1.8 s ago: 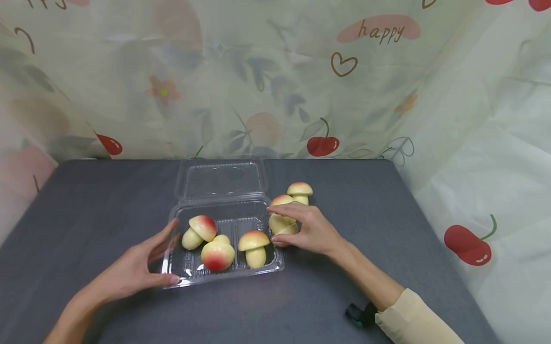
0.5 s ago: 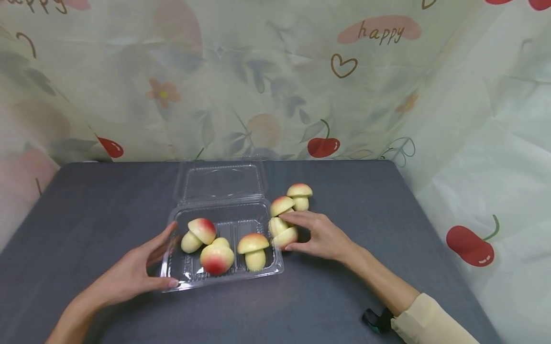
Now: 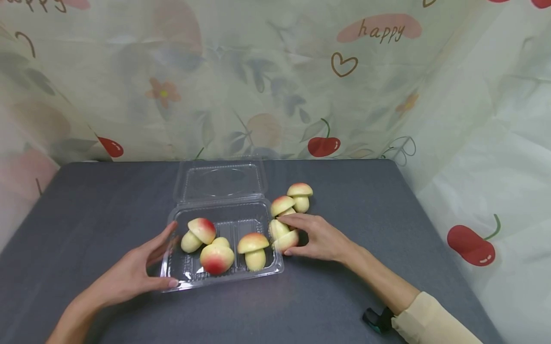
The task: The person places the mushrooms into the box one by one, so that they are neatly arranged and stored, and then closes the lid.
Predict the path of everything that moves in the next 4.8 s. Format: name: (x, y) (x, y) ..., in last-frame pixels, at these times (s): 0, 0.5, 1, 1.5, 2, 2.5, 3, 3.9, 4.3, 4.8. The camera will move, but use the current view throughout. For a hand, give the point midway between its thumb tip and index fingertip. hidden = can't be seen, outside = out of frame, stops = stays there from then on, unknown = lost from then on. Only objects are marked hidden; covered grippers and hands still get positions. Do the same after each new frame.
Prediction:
yellow toy mushroom with red cap: (283, 236) (285, 237) (291, 234) (292, 230) (285, 226) (271, 229) (257, 228) (226, 233) (214, 238) (202, 243)
right hand: (280, 235) (282, 235) (288, 232) (290, 228) (283, 225) (269, 227) (255, 225) (226, 230) (213, 233) (202, 237)

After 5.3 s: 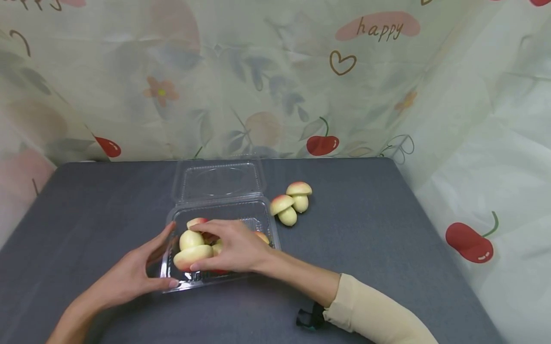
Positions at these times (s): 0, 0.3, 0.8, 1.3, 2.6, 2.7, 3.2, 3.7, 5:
right hand: (193, 247) (194, 252) (191, 254) (191, 255) (208, 239) (211, 237) (228, 225) (248, 214) (297, 195)

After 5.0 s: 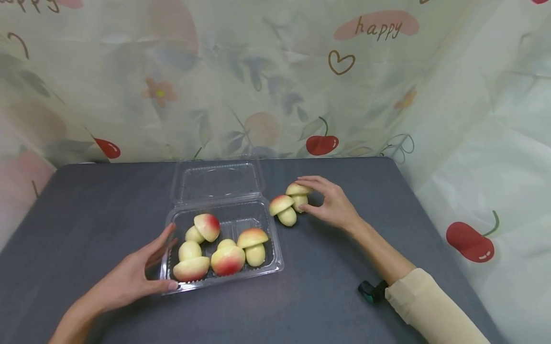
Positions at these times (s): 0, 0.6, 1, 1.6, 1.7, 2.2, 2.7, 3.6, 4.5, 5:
yellow toy mushroom with red cap: (299, 195) (299, 195) (299, 195) (302, 190) (304, 188) (304, 185) (300, 184) (275, 188) (251, 202) (242, 208)
right hand: (297, 195) (299, 194) (299, 194) (302, 191) (304, 189) (304, 185) (300, 184) (275, 188) (252, 203) (242, 209)

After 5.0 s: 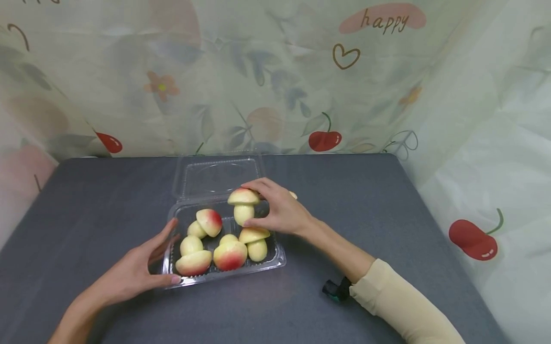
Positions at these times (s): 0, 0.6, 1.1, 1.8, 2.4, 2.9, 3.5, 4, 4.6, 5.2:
yellow toy mushroom with red cap: (244, 204) (237, 214) (235, 216) (236, 219) stops
right hand: (244, 205) (237, 214) (235, 215) (238, 214) (246, 210) (261, 206) (279, 198) (286, 201) stops

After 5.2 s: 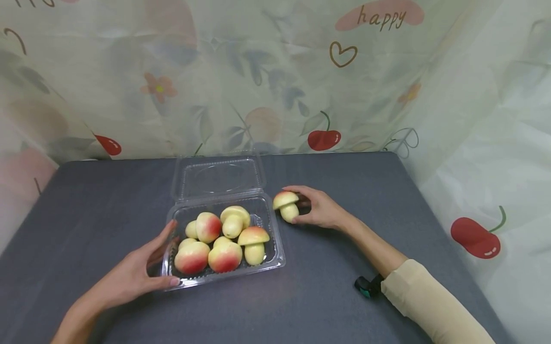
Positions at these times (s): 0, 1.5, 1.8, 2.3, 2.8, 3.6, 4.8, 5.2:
yellow toy mushroom with red cap: (287, 205) (280, 194) (274, 196) (263, 201) (257, 207) (253, 212) stops
left hand: (184, 244) (184, 244) (183, 244) (184, 244) (184, 244) (184, 245) (183, 241) (180, 232)
right hand: (287, 204) (280, 195) (274, 196) (262, 200) (257, 206) (257, 207) (264, 188) (265, 184)

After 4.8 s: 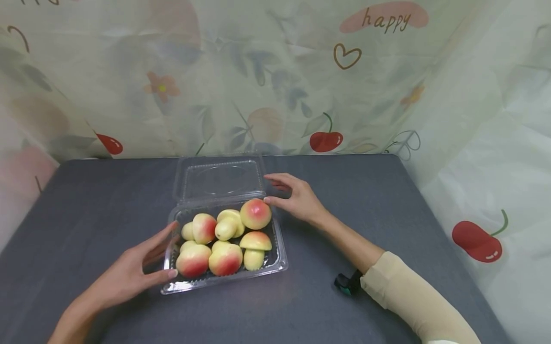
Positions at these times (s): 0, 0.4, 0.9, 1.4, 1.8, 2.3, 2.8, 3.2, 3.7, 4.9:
clear plastic box with hinged lid: (224, 220) (224, 220) (224, 220) (224, 219) (224, 218) (223, 210) (222, 207) (221, 207) (221, 214) (221, 216)
left hand: (184, 242) (181, 233) (180, 221) (177, 212) (180, 206) (178, 203) (177, 201) (178, 202) (179, 209) (180, 211)
right hand: (265, 189) (266, 185) (265, 186) (264, 186) (264, 185) (265, 182) (265, 183) (266, 186) (267, 191) (273, 177)

